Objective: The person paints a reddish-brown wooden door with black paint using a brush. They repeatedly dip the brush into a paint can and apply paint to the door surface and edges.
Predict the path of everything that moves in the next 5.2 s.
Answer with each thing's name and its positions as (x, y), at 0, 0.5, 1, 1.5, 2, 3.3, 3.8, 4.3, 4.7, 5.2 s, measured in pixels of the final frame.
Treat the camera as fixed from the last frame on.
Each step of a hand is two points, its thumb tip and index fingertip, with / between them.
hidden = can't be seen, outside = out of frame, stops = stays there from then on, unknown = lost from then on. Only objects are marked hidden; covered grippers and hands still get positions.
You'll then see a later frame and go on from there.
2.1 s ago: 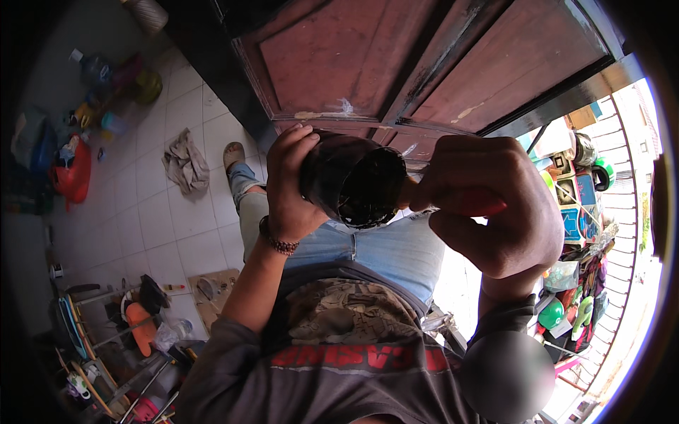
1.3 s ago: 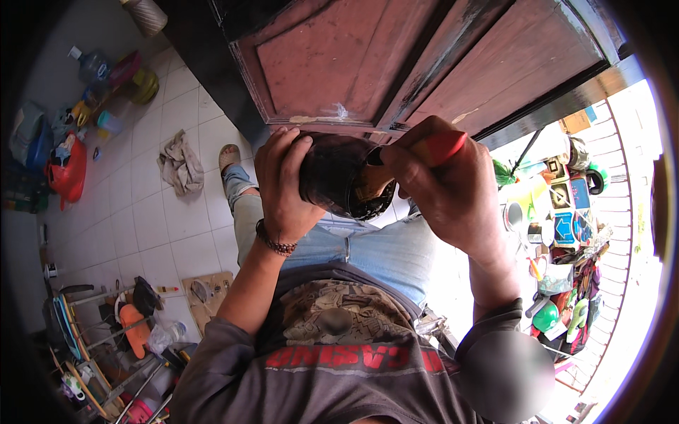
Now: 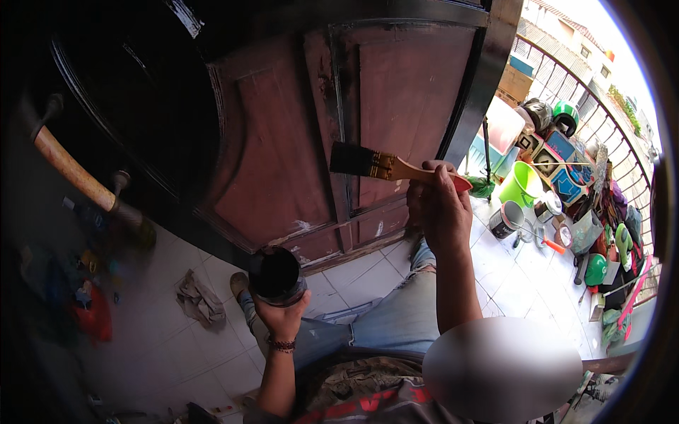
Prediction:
black paint can: (276, 276) (305, 308) (308, 307) (309, 307) (310, 308) (300, 319) (301, 317) (301, 316) (303, 314) (306, 313)
wooden paintbrush with red-tipped handle: (397, 169) (398, 54) (400, 41) (402, 45) (398, 53) (378, 86) (368, 81) (378, 81) (391, 77) (400, 39)
left hand: (309, 293)/(267, 270) (332, 321)/(308, 300) (332, 320)/(307, 299) (332, 321)/(306, 300) (331, 320)/(307, 300) (327, 331)/(299, 307) (327, 327)/(295, 305) (328, 327)/(299, 306) stops
right hand: (444, 164)/(424, 165) (437, 49)/(418, 49) (432, 35)/(417, 37) (432, 36)/(419, 38) (435, 48)/(422, 49) (393, 103)/(385, 100) (386, 90)/(379, 90) (396, 90)/(390, 88) (411, 85)/(408, 82) (424, 37)/(415, 32)

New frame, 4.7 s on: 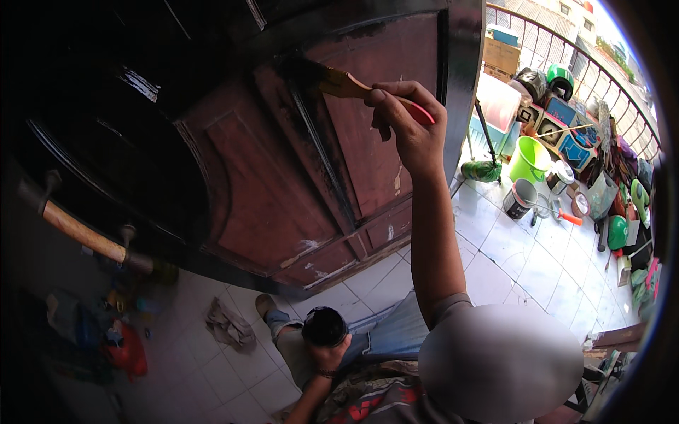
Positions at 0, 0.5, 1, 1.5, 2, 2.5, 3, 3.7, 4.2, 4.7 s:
wooden paintbrush with red-tipped handle: (354, 89) (356, 46) (372, 79) (375, 72) (363, 54) (363, 52) (357, 84) (353, 59) (360, 55) (359, 69)
right hand: (376, 93)/(374, 89) (379, 38)/(372, 34) (397, 61)/(392, 69) (402, 74)/(399, 63) (388, 58)/(388, 44) (386, 55)/(384, 41) (375, 96)/(376, 81) (366, 73)/(370, 62) (375, 68)/(376, 53) (370, 85)/(371, 78)

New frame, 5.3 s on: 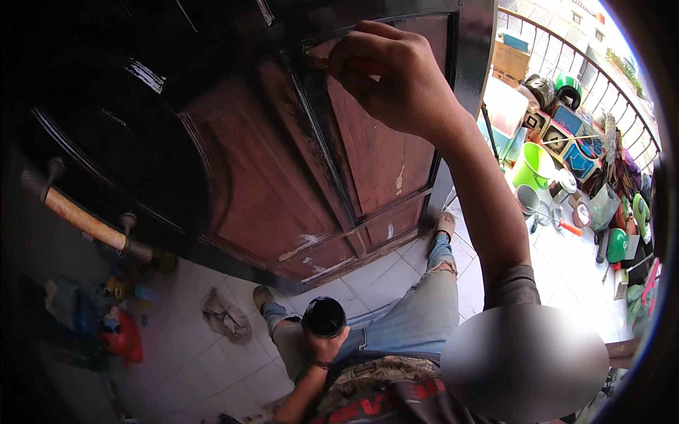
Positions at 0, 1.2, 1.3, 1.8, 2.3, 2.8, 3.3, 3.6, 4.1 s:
wooden paintbrush with red-tipped handle: (333, 65) (339, 84) (332, 107) (318, 111) (338, 121) (351, 209) (354, 167) (345, 172) (361, 212)
right hand: (347, 77)/(336, 74) (332, 120)/(327, 118) (338, 132)/(333, 126) (316, 137)/(312, 127) (331, 125)/(329, 119) (358, 215)/(354, 213) (356, 202)/(347, 199) (357, 187)/(351, 190) (372, 233)/(365, 234)

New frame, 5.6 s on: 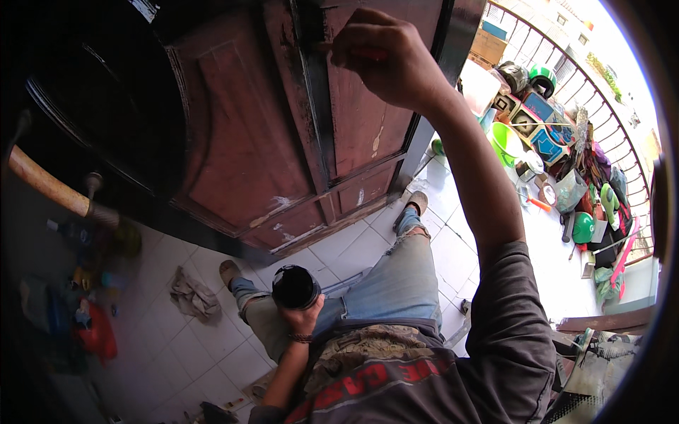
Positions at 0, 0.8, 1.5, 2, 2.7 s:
black paint can: (296, 288) (293, 288) (299, 289) (313, 281) (322, 287)
wooden paintbrush with red-tipped handle: (334, 49) (353, 84) (351, 100) (362, 205) (328, 293)
right hand: (357, 58)/(342, 56) (365, 118)/(351, 119) (351, 137)/(342, 137) (377, 203)/(380, 200) (339, 298)/(330, 297)

